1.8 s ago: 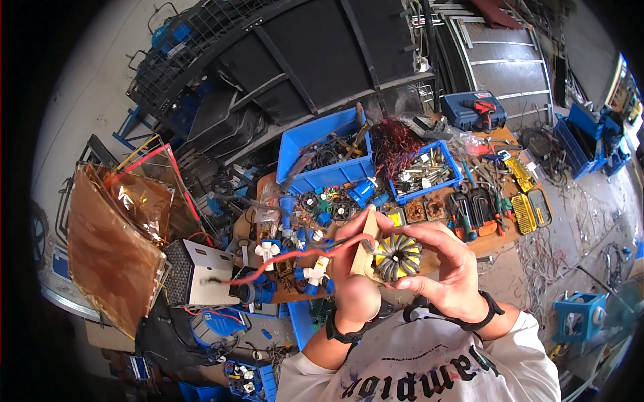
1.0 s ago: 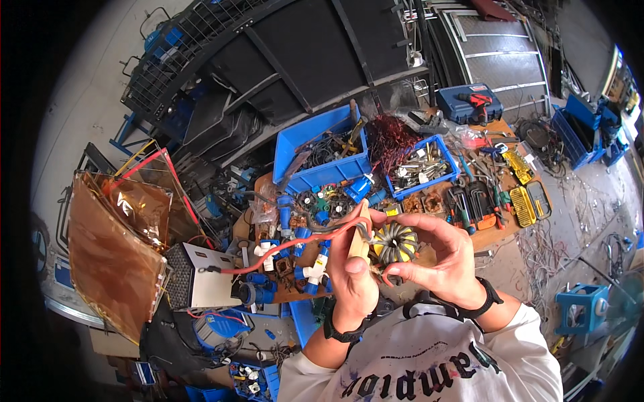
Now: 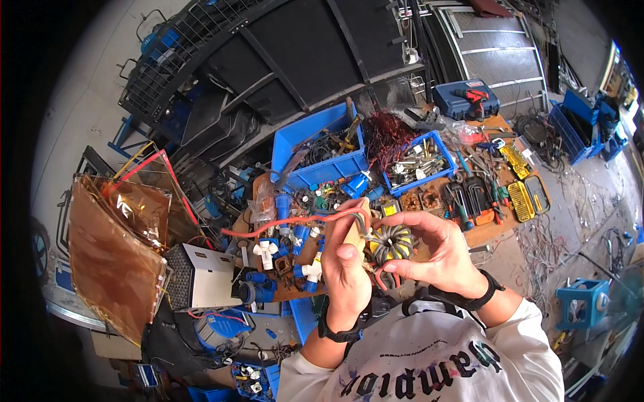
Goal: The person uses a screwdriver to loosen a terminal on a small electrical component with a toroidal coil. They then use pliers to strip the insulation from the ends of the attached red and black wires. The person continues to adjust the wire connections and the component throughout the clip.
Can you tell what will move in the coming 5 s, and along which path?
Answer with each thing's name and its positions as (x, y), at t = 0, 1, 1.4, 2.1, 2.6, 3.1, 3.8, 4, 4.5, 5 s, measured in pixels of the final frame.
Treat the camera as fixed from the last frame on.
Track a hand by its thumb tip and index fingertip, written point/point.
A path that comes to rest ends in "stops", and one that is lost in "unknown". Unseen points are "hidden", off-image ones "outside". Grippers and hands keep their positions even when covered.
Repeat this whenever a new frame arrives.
toroidal coil board with red and black wires: (380, 245) (383, 264) (389, 259) (395, 241) (392, 244) (382, 260) (373, 261) (375, 260) (374, 255) (378, 254)
left hand: (340, 250)/(365, 207) (343, 297)/(362, 212) (354, 281)/(372, 215) (372, 237)/(384, 212) (387, 254)/(382, 213) (354, 256)/(384, 227) (357, 267)/(370, 228) (358, 270)/(380, 234) (353, 271)/(362, 218) (359, 279)/(360, 218)
right hand: (387, 270)/(386, 223) (395, 302)/(405, 243) (409, 289)/(407, 223) (404, 256)/(416, 213) (399, 269)/(416, 223) (400, 281)/(404, 230) (389, 277)/(388, 242) (391, 278)/(390, 242) (395, 288)/(393, 237) (386, 279)/(391, 236)

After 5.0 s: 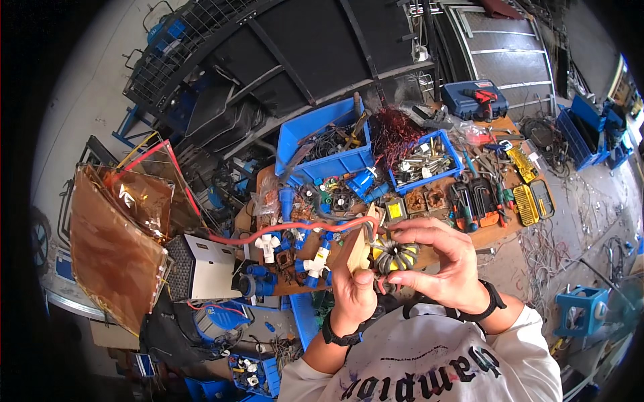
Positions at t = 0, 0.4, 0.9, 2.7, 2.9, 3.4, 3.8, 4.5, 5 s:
toroidal coil board with red and black wires: (383, 255) (385, 255) (390, 252) (394, 268) (395, 267) (398, 263) (396, 257) (389, 262) (390, 260)
left hand: (363, 280)/(365, 217) (357, 275)/(369, 221) (367, 267)/(374, 219) (394, 274)/(389, 240) (390, 272)/(388, 235) (387, 270)/(386, 229) (381, 263)/(383, 224) (367, 262)/(380, 233) (371, 265)/(377, 232)
right hand: (390, 281)/(398, 237) (404, 276)/(401, 240) (413, 269)/(411, 237) (399, 258)/(403, 242) (403, 250)/(407, 240) (410, 236)/(416, 238) (409, 227)/(414, 232) (404, 224)/(406, 232) (406, 222)/(407, 229)

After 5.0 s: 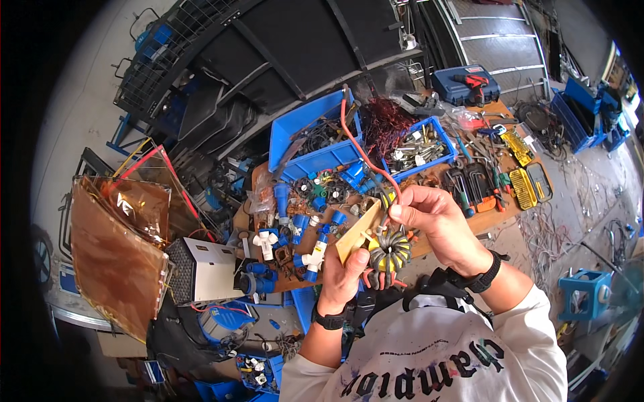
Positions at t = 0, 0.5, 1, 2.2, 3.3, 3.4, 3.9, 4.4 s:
toroidal coil board with red and black wires: (379, 248) (377, 249) (376, 248) (387, 244) (372, 236) (357, 238) (288, 263) (271, 271)
left hand: (360, 253)/(367, 221) (368, 254)/(366, 214) (359, 264)/(358, 218) (364, 261)/(367, 217) (349, 237)/(359, 221) (335, 238)/(342, 225) (269, 258)/(279, 256) (252, 263)/(258, 263)
right hand: (393, 208)/(395, 215) (387, 240)/(389, 210) (372, 284)/(382, 224) (397, 264)/(393, 221) (401, 245)/(400, 206) (411, 230)/(412, 209) (417, 265)/(418, 264) (412, 254)/(413, 260)

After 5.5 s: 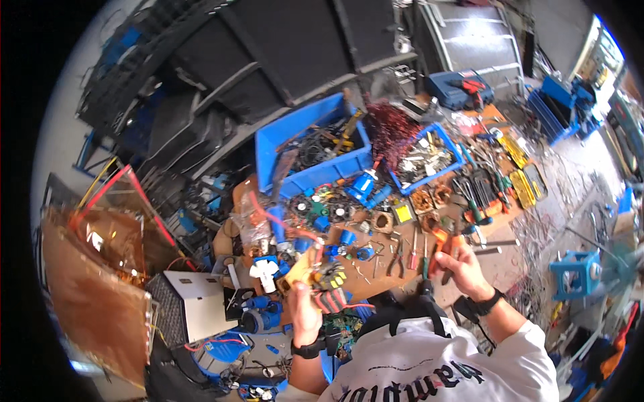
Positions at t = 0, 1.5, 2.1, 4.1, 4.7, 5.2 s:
toroidal coil board with red and black wires: (321, 280) (354, 272) (360, 272) (347, 269) (347, 269) (359, 265)
large orange-handled pliers: (447, 239) (471, 282) (466, 272) (413, 254) (433, 261) (444, 274)
left hand: (291, 283)/(308, 261) (344, 262)/(355, 267) (353, 263)/(351, 266) (393, 265)/(415, 279) (357, 268)/(361, 273) (369, 264)/(365, 268)
right hand: (437, 253)/(437, 253) (472, 295)/(477, 296) (472, 290)/(479, 292) (401, 297)/(410, 274) (446, 303)/(439, 265) (463, 317)/(467, 297)

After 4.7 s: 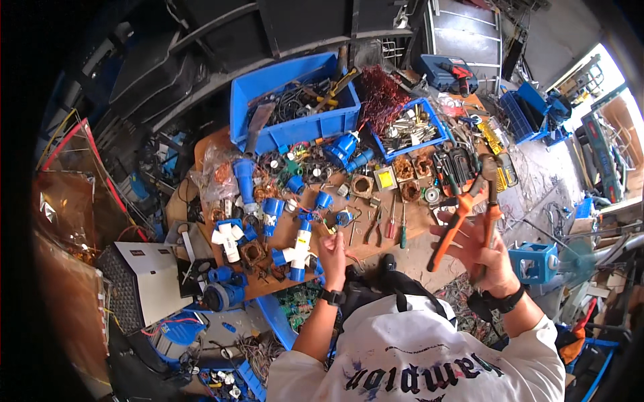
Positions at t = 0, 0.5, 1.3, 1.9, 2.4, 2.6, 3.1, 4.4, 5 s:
toroidal coil board with red and black wires: (326, 230) (329, 233) (319, 220) (388, 214) (477, 213) (491, 208) (489, 208) (488, 226) (485, 231)
large orange-handled pliers: (477, 206) (486, 226) (488, 218) (491, 214) (529, 225) (536, 221) (555, 222) (556, 236) (556, 240)
left hand: (340, 232)/(342, 238) (342, 232)/(336, 236) (319, 228)/(312, 218) (402, 230)/(367, 173) (508, 233)/(466, 161) (517, 230)/(482, 159) (518, 227)/(486, 162) (520, 242)/(489, 176) (515, 246)/(487, 181)
right hand: (474, 256)/(464, 218) (486, 272)/(488, 251) (495, 263)/(484, 234) (504, 253)/(489, 219) (544, 254)/(531, 238) (552, 250)/(536, 232) (572, 248)/(555, 241) (577, 258)/(547, 253) (574, 264)/(547, 255)

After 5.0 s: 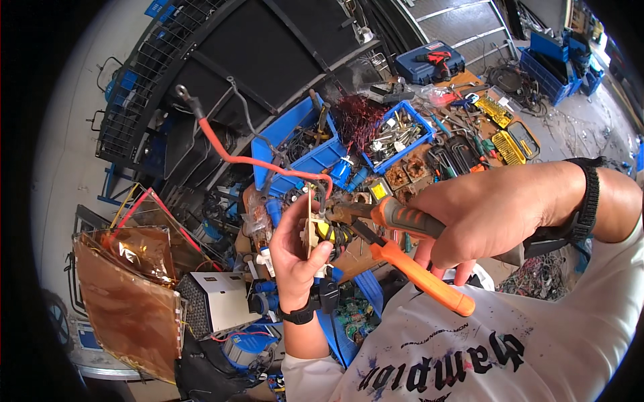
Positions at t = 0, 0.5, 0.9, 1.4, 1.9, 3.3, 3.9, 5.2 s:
toroidal coil board with red and black wires: (327, 232) (323, 237) (322, 239) (322, 235) (318, 230) (309, 231) (314, 242) (312, 232)
large orange-handled pliers: (391, 233) (382, 239) (378, 238) (377, 233) (370, 226) (382, 211) (389, 223) (404, 177)
left hand: (329, 244)/(305, 194) (327, 246)/(305, 198) (325, 243)/(304, 199) (324, 239)/(304, 197) (319, 236)/(301, 197) (289, 238)/(300, 197) (288, 249)/(314, 205) (291, 236)/(307, 199)
right hand: (434, 268)/(411, 252) (433, 276)/(431, 267) (427, 270)/(429, 261) (408, 262)/(405, 252) (392, 264)/(386, 242) (411, 239)/(407, 236) (397, 250)/(416, 240) (429, 222)/(392, 173)

